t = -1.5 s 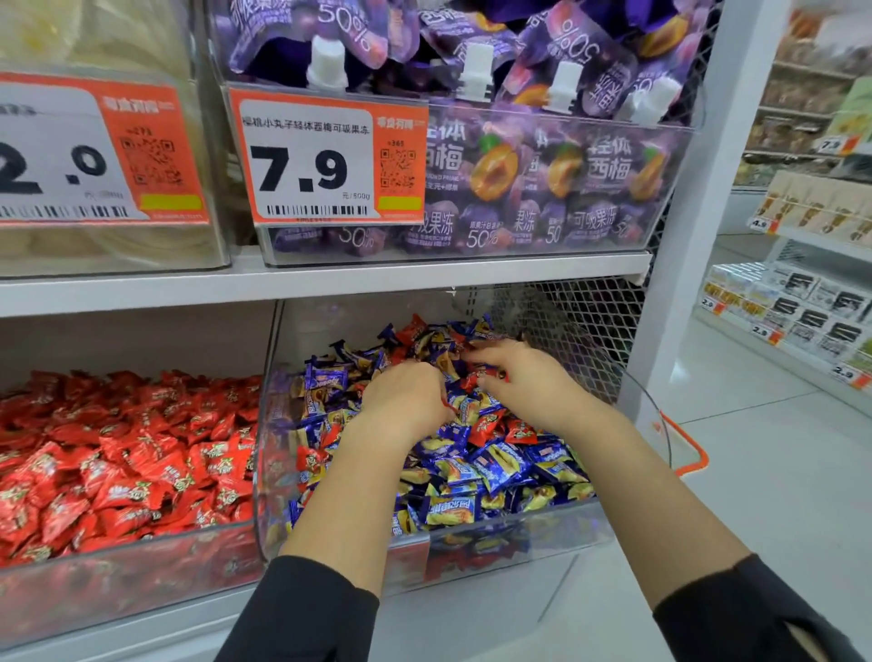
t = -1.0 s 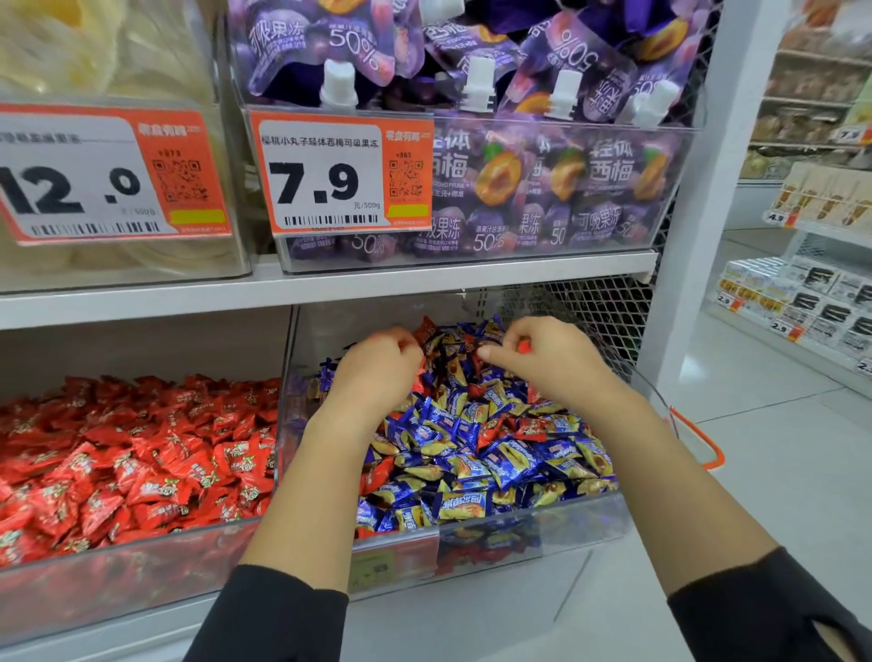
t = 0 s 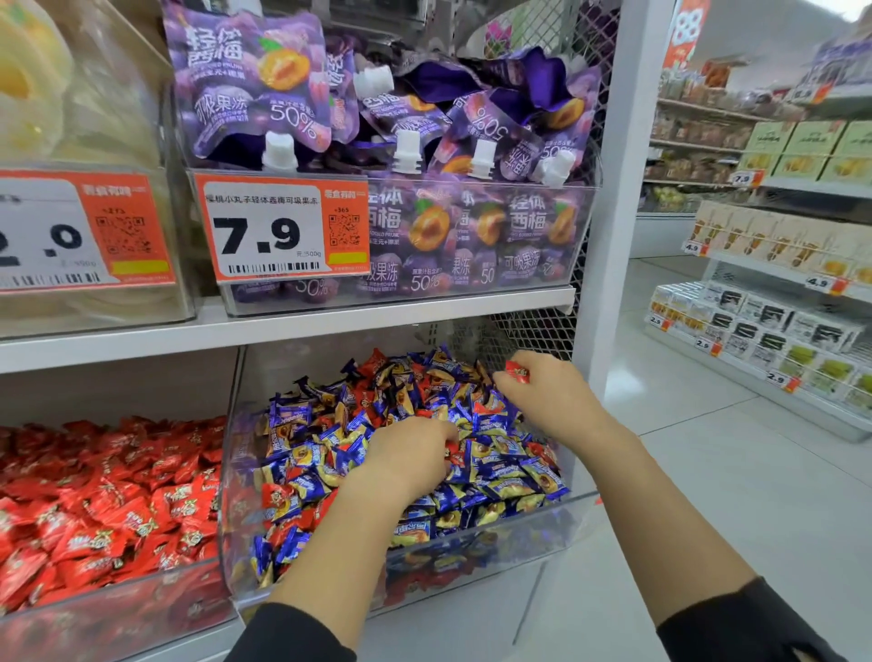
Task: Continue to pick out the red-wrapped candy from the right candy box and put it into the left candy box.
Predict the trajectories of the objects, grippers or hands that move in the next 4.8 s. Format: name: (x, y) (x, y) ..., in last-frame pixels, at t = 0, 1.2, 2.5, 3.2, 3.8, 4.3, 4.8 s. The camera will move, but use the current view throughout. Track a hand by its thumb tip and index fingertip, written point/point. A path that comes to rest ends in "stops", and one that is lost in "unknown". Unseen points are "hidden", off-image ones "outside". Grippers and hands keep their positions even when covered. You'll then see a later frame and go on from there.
bunch of red-wrapped candies: (451, 446) (246, 398) hidden hidden hidden hidden hidden
bunch of red-wrapped candies: (516, 371) (362, 400) hidden hidden hidden hidden hidden
left hand: (447, 450)/(455, 433) (247, 396)/(249, 401) (265, 420)/(249, 419) (246, 432)/(232, 412) (240, 439)/(236, 417) (282, 397)/(290, 363) (376, 409)/(390, 397)
right hand: (493, 372)/(508, 387) (336, 394)/(325, 407) (369, 413)/(371, 391) (260, 544)/(277, 518) (359, 447)/(364, 421) (438, 394)/(453, 385) (475, 400)/(470, 396)

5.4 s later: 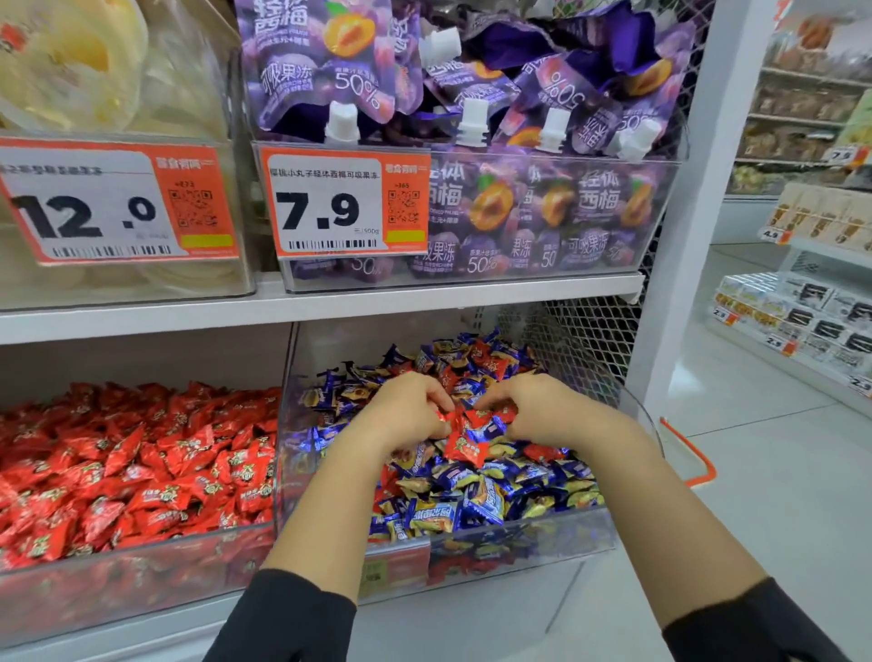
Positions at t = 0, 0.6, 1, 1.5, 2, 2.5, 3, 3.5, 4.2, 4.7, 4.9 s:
bunch of red-wrapped candies: (446, 415) (423, 410) (402, 408) (395, 424) (439, 436) (433, 441) (412, 397) (432, 415) (430, 413) (374, 376) (220, 399)
bunch of red-wrapped candies: (488, 415) (479, 411) (488, 382) (503, 433) (559, 400) (542, 429) (559, 411) (517, 371) (454, 421) (450, 365) (352, 380)
left hand: (449, 427)/(453, 410) (410, 414)/(418, 386) (382, 402)/(377, 412) (383, 462)/(384, 453) (452, 429)/(459, 422) (438, 456)/(450, 433) (423, 397)/(415, 393) (437, 415)/(433, 412) (414, 416)/(429, 416) (377, 366)/(381, 363) (230, 394)/(228, 408)
right hand: (512, 420)/(471, 400) (464, 422)/(472, 397) (464, 390)/(508, 396) (487, 454)/(506, 438) (527, 431)/(535, 400) (527, 450)/(538, 443) (564, 418)/(570, 407) (509, 380)/(508, 367) (459, 424)/(455, 428) (440, 360)/(444, 366) (335, 381)/(338, 387)

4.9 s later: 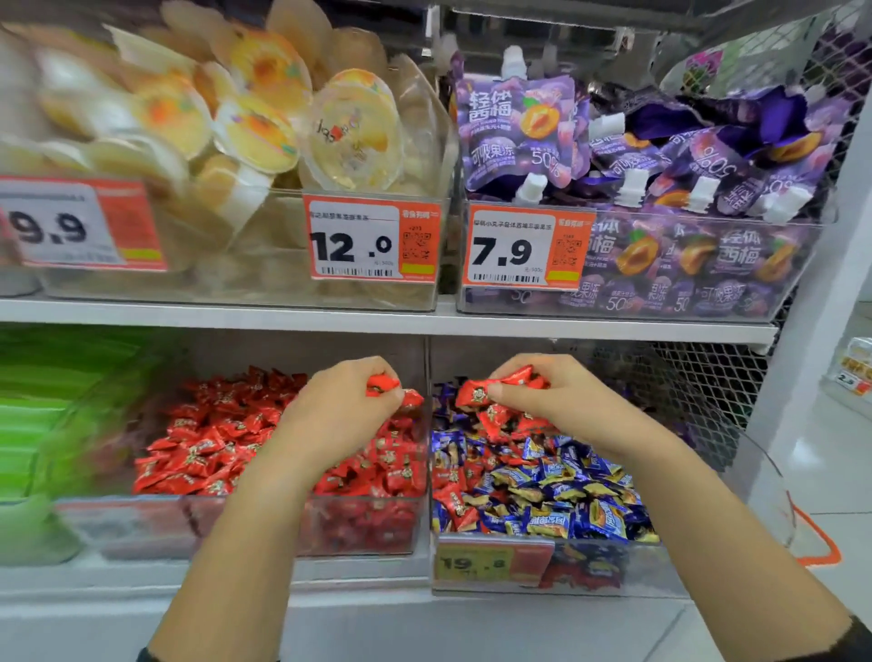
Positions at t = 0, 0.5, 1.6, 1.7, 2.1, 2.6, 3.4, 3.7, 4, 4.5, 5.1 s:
bunch of red-wrapped candies: hidden hidden hidden hidden hidden hidden hidden (554, 425) (522, 425) (529, 446) (504, 433)
bunch of red-wrapped candies: hidden hidden hidden hidden hidden hidden (576, 424) (573, 423) (568, 428) (595, 426) (573, 430)
left hand: (400, 388)/(398, 398) (288, 365)/(293, 362) (428, 423)/(417, 368) (429, 421)/(419, 366) (429, 422)/(421, 370) (512, 433)/(533, 418) (524, 418)/(530, 420) (554, 432)/(566, 423) (522, 425)/(523, 423) (545, 455)/(518, 457) (498, 435)/(490, 440)
right hand: (486, 388)/(485, 393) (341, 372)/(354, 350) (475, 484)/(469, 462) (498, 464)/(481, 436) (545, 429)/(549, 414) (611, 411)/(596, 424) (576, 433)/(566, 426) (587, 401)/(561, 408) (565, 431)/(557, 420) (578, 442)/(590, 440) (563, 439)/(576, 438)

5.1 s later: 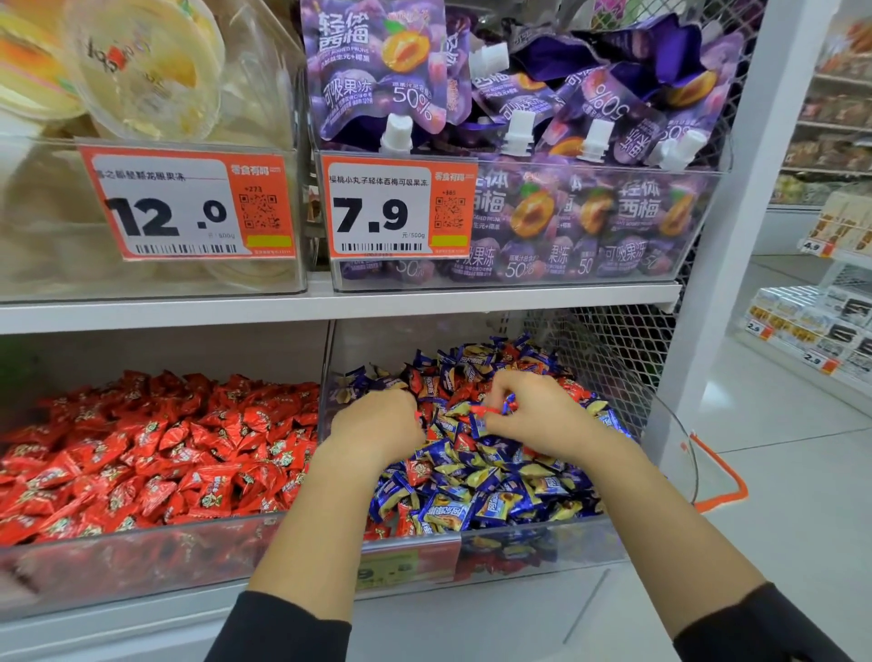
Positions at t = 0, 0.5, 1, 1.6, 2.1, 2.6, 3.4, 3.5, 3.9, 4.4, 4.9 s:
bunch of red-wrapped candies: (420, 419) (425, 472) (421, 442) (417, 408) (418, 461) (411, 413) (432, 402) (450, 418) (449, 424) (234, 401) hidden
bunch of red-wrapped candies: (490, 408) (576, 360) (563, 388) (594, 357) (562, 398) (573, 390) (561, 380) (554, 384) (549, 382) (313, 380) hidden
left hand: (413, 422)/(405, 428) (431, 473)/(399, 466) (394, 421)/(396, 425) (413, 407)/(399, 406) (393, 456)/(390, 466) (395, 402)/(396, 410) (427, 411)/(421, 409) (443, 417)/(454, 406) (456, 427)/(451, 419) (251, 386)/(229, 403) (173, 383)/(187, 366)
right hand: (481, 419)/(494, 417) (541, 346)/(569, 380) (550, 395)/(542, 372) (572, 344)/(568, 344) (544, 409)/(541, 398) (546, 398)/(548, 392) (541, 382)/(534, 378) (530, 392)/(533, 389) (511, 390)/(523, 389) (292, 379)/(291, 390) (262, 390)/(259, 370)

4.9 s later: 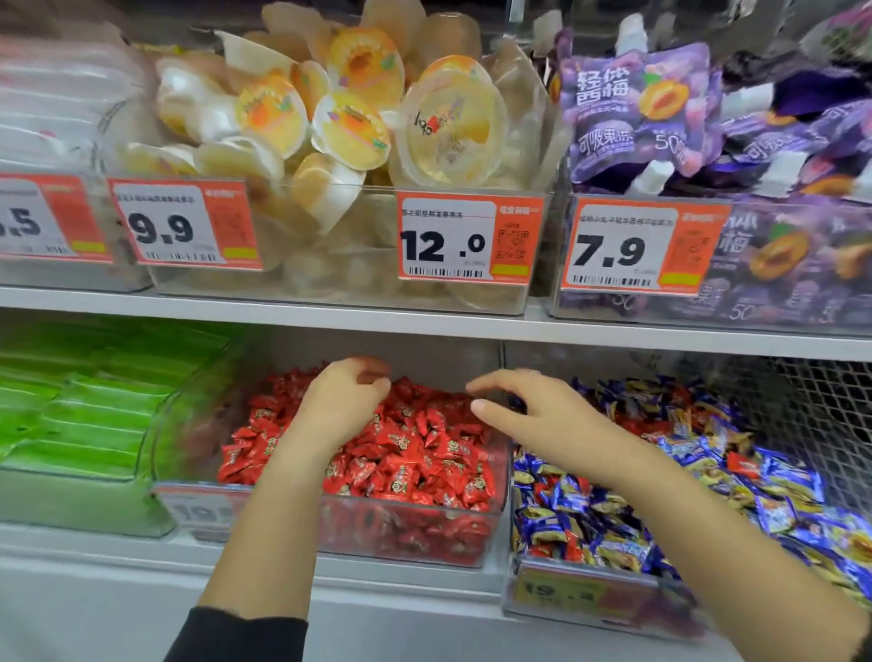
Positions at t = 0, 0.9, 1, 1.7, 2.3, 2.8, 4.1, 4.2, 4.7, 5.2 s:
bunch of red-wrapped candies: hidden hidden hidden hidden (594, 443) (577, 546) (618, 435) (624, 434) (612, 420) (598, 406)
bunch of red-wrapped candies: hidden hidden hidden (616, 471) (718, 435) (719, 493) (686, 465) (672, 479) (669, 449) (626, 481)
left hand: (385, 379)/(392, 366) (517, 429)/(504, 406) (519, 427)/(504, 410) (569, 467)/(584, 437) (581, 443)/(599, 427) (551, 527)/(553, 523) (611, 444)/(608, 453) (629, 444)/(613, 455) (617, 424)/(595, 394) (608, 407)/(578, 375)
right hand: (471, 398)/(460, 379) (545, 469)/(562, 419) (552, 484)/(545, 449) (599, 487)/(580, 465) (699, 433)/(677, 431) (674, 517)/(689, 500) (675, 474)/(633, 443) (667, 486)/(630, 461) (637, 452)/(631, 448) (617, 489)/(617, 485)

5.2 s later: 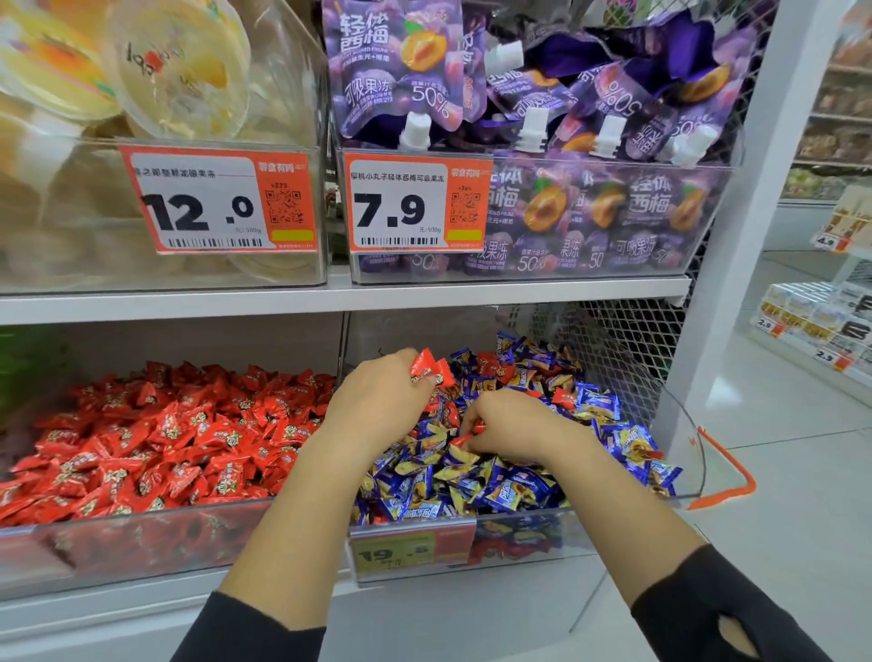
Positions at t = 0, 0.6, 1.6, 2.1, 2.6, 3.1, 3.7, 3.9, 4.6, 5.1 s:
bunch of red-wrapped candies: (431, 367) (168, 389) hidden hidden hidden hidden hidden hidden hidden hidden
bunch of red-wrapped candies: (470, 433) (250, 391) hidden hidden hidden hidden hidden hidden hidden hidden
red-wrapped candy: hidden hidden hidden hidden (399, 428) (431, 403) (546, 416) (549, 418) (540, 413) (557, 412)
left hand: (435, 366)/(414, 340) (197, 380)/(189, 363) (271, 385)/(264, 348) (349, 403)/(360, 361) (351, 404)/(362, 371) (350, 404)/(361, 372) (449, 397)/(435, 394) (460, 383)/(425, 379) (515, 353)/(514, 379) (482, 402)/(501, 386)
right hand: (461, 441)/(464, 437) (200, 421)/(216, 367) (305, 422)/(315, 357) (432, 421)/(434, 371) (380, 459)/(390, 398) (428, 432)/(422, 417) (518, 425)/(521, 388) (520, 425)/(521, 386) (528, 441)/(522, 374) (554, 441)/(531, 393)

